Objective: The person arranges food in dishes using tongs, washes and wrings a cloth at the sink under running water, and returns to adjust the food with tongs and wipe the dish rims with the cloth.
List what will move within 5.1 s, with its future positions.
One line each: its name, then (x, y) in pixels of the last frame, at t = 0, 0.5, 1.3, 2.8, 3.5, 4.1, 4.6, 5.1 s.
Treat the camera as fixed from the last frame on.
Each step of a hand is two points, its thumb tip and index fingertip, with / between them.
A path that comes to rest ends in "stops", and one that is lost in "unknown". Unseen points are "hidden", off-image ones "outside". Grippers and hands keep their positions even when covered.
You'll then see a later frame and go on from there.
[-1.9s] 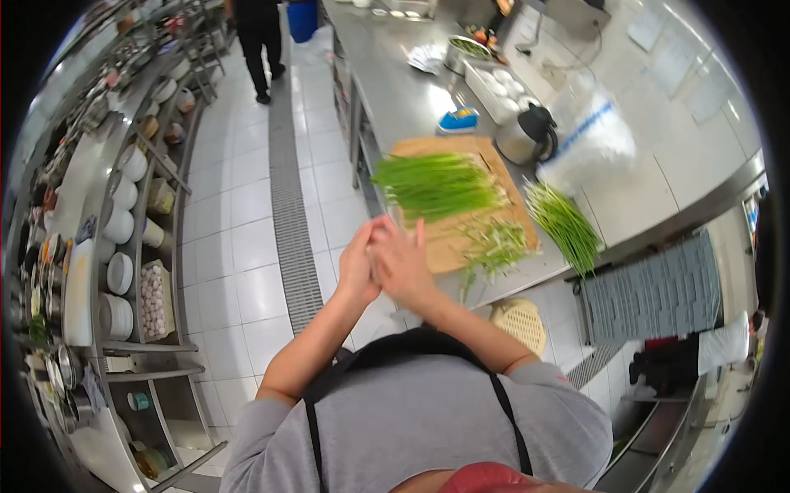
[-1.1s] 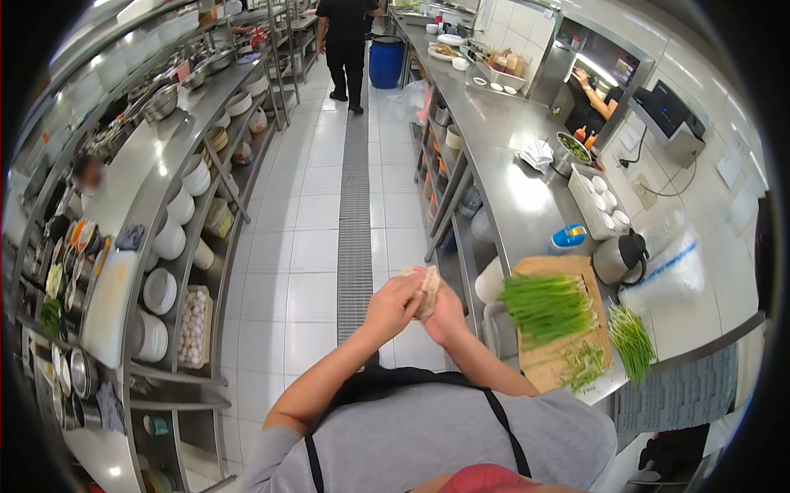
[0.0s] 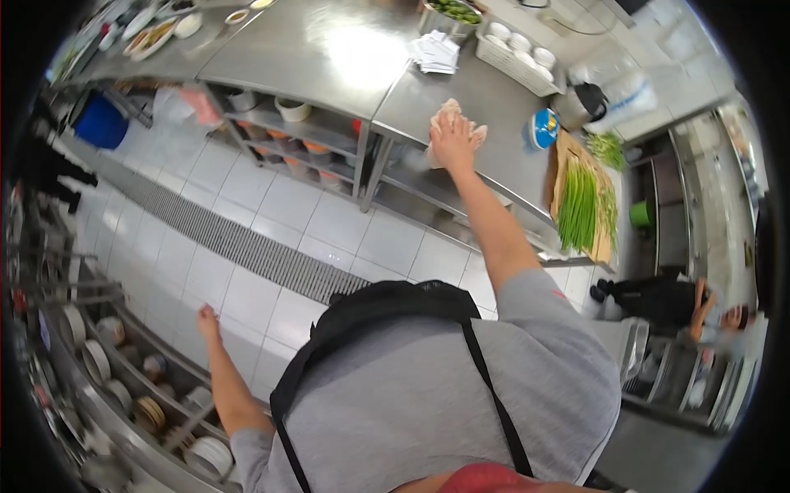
beige cloth: (454, 131) (437, 182) (447, 110) hidden hidden hidden hidden hidden
small metal tongs: hidden hidden hidden hidden outside outside (137, 10) (137, 23)
left hand: (212, 307)/(212, 307) (356, 220)/(354, 219) (260, 359)/(263, 362) (107, 145)/(108, 151) (110, 50)/(111, 48) (122, 43)/(123, 42) (130, 37)/(132, 36) (132, 34)/(133, 33)
right hand: (435, 130)/(445, 114) (440, 171)/(447, 169) (220, 133)/(220, 123) (123, 49)/(124, 48) (144, 0)/outside outside (139, 14)/(146, 9) (141, 24)/(146, 22)

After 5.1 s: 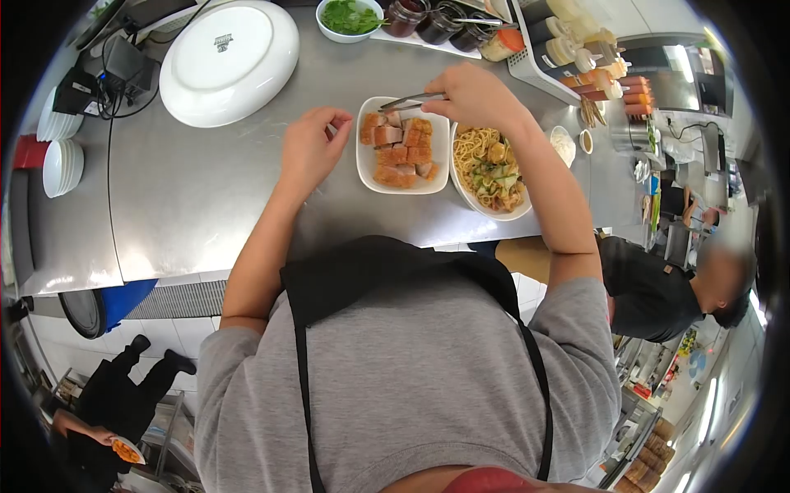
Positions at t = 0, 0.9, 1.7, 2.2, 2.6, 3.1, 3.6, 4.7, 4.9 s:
small metal tongs: (413, 100) (426, 113) (432, 121) (437, 132) (436, 119) (435, 130) (430, 130) (480, 146) (472, 183)
left hand: (347, 123)/(347, 118) (386, 123)/(385, 120) (362, 140)/(362, 132) (388, 145)/(392, 121) (385, 139)/(388, 124) (388, 138)/(390, 122) (368, 123)/(373, 112) (402, 128)/(406, 113) (408, 153)/(417, 117)
right hand: (428, 103)/(431, 93) (443, 121)/(446, 106) (449, 128)/(451, 114) (463, 143)/(460, 129) (459, 133)/(459, 120) (455, 142)/(459, 126) (455, 139)/(462, 134) (497, 160)/(501, 148) (488, 194)/(501, 194)

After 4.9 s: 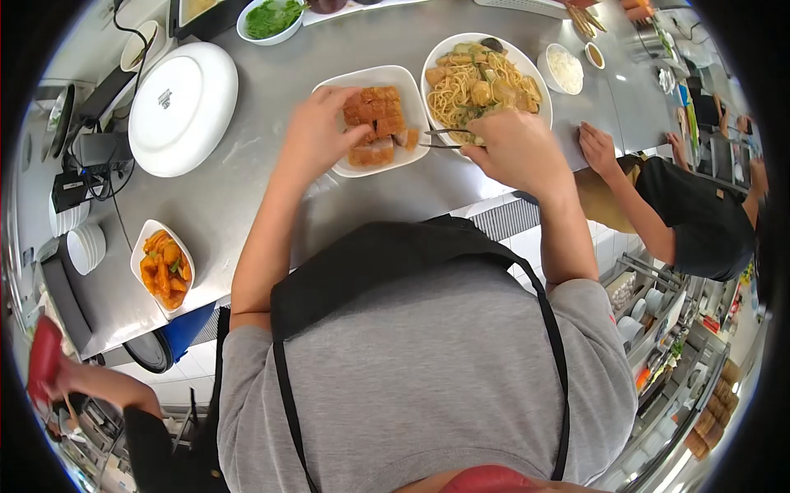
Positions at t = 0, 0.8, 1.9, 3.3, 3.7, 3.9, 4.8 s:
small metal tongs: (448, 138) (443, 137) (385, 26) outside outside hidden hidden
pink cloth: hidden hidden hidden hidden (546, 162) (544, 156) (572, 215)
white dish of orange saucy food: (164, 266) (164, 266) (171, 260) (279, 200) stops
left hand: (365, 129)/(361, 88) (379, 157)/(361, 94) (156, 306)/(163, 295) (343, 138)/(352, 115) (474, 190)/(494, 175) (445, 210)/(461, 191) (574, 262)/(580, 243)
right hand: (470, 146)/(488, 141) (464, 153)/(470, 134) (403, 48)/(413, 18) (579, 153)/(566, 163) (545, 161)/(549, 168) (547, 145)/(541, 139) (593, 201)/(580, 198)

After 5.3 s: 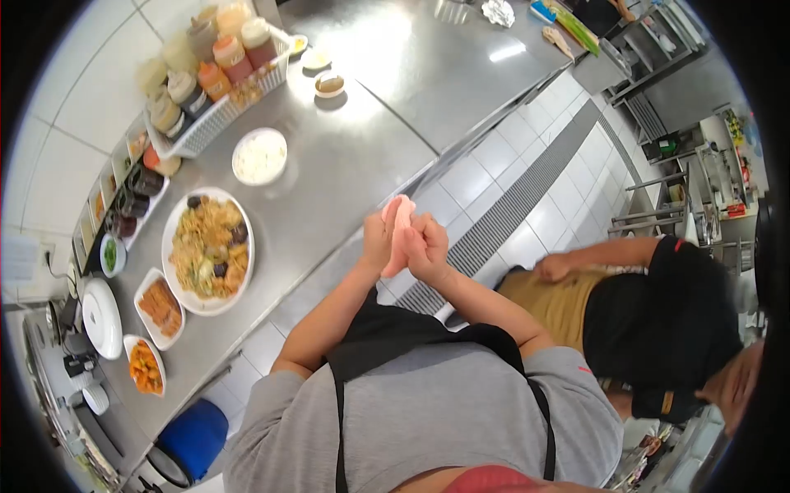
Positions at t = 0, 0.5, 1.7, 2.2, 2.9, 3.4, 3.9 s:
pink cloth: (396, 232) (540, 153) (673, 121) (667, 105) (691, 130) (702, 149) (718, 175)
left hand: (399, 205)/(410, 213) (525, 147)/(516, 145) (673, 119)/(673, 122) (671, 106)/(668, 106) (688, 131)/(687, 131) (702, 153)/(703, 154) (713, 165)/(713, 165)
right hand: (405, 230)/(410, 235) (562, 136)/(566, 138) (663, 139)/(661, 140) (667, 107)/(666, 107) (693, 127)/(692, 125) (704, 147)/(705, 150) (721, 176)/(720, 176)

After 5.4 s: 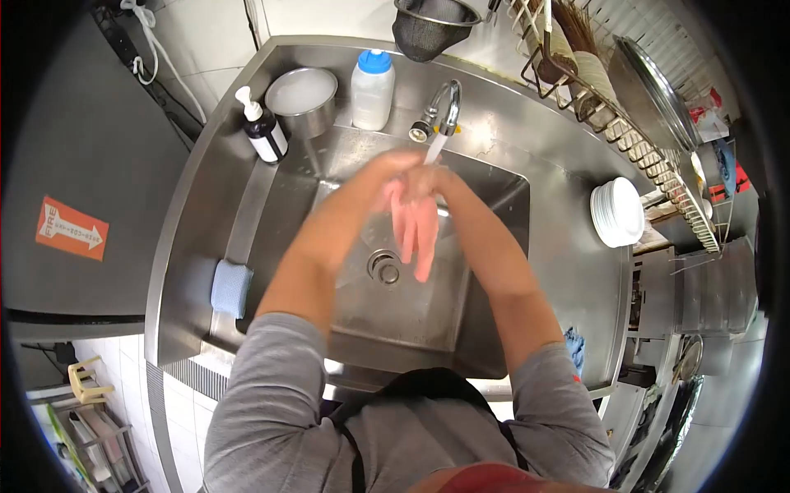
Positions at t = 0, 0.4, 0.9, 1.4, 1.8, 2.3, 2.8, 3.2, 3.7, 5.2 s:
pink cloth: (413, 224) (416, 191) (414, 203) (416, 210) (410, 202) (401, 226) (419, 264) (408, 310) (403, 325) (161, 455)
left hand: (436, 162)/(438, 165) (410, 146)/(420, 150) (411, 155)/(413, 158) (411, 184)/(419, 191) (398, 175)/(410, 178) (395, 200)/(407, 198) (425, 261)/(429, 259) (429, 356)/(427, 350) (425, 297)/(421, 290) outside
right hand: (404, 197)/(406, 181) (410, 146)/(410, 147) (405, 163)/(406, 158) (446, 152)/(453, 133) (426, 175)/(416, 176) (403, 210)/(406, 209) (428, 228)/(420, 247) (389, 298)/(409, 314) (454, 161)/(453, 138) (148, 452)/(146, 444)

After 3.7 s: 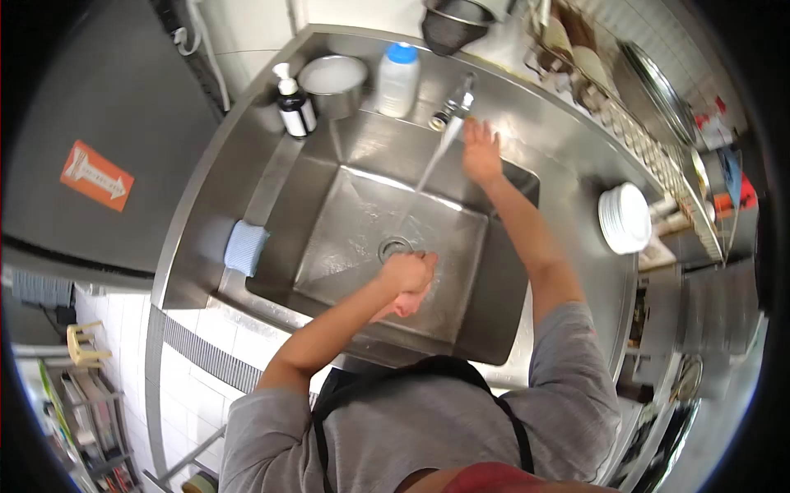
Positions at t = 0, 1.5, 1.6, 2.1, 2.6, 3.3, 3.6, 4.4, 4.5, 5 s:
pink cloth: (407, 296) (148, 410) (135, 406) (83, 399) (69, 413) (73, 436) hidden hidden hidden hidden
left hand: (431, 271)/(428, 264) (210, 471)/(209, 468) (198, 467)/(198, 464) (136, 436)/(139, 435) (106, 436)/(108, 434) (83, 446)/(83, 445) unknown
right hand: (469, 149)/(469, 128) (134, 404)/(134, 397) (121, 400)/(121, 393) (76, 397)/(77, 393) (64, 413)/(66, 410) (69, 435)/(73, 437) unknown

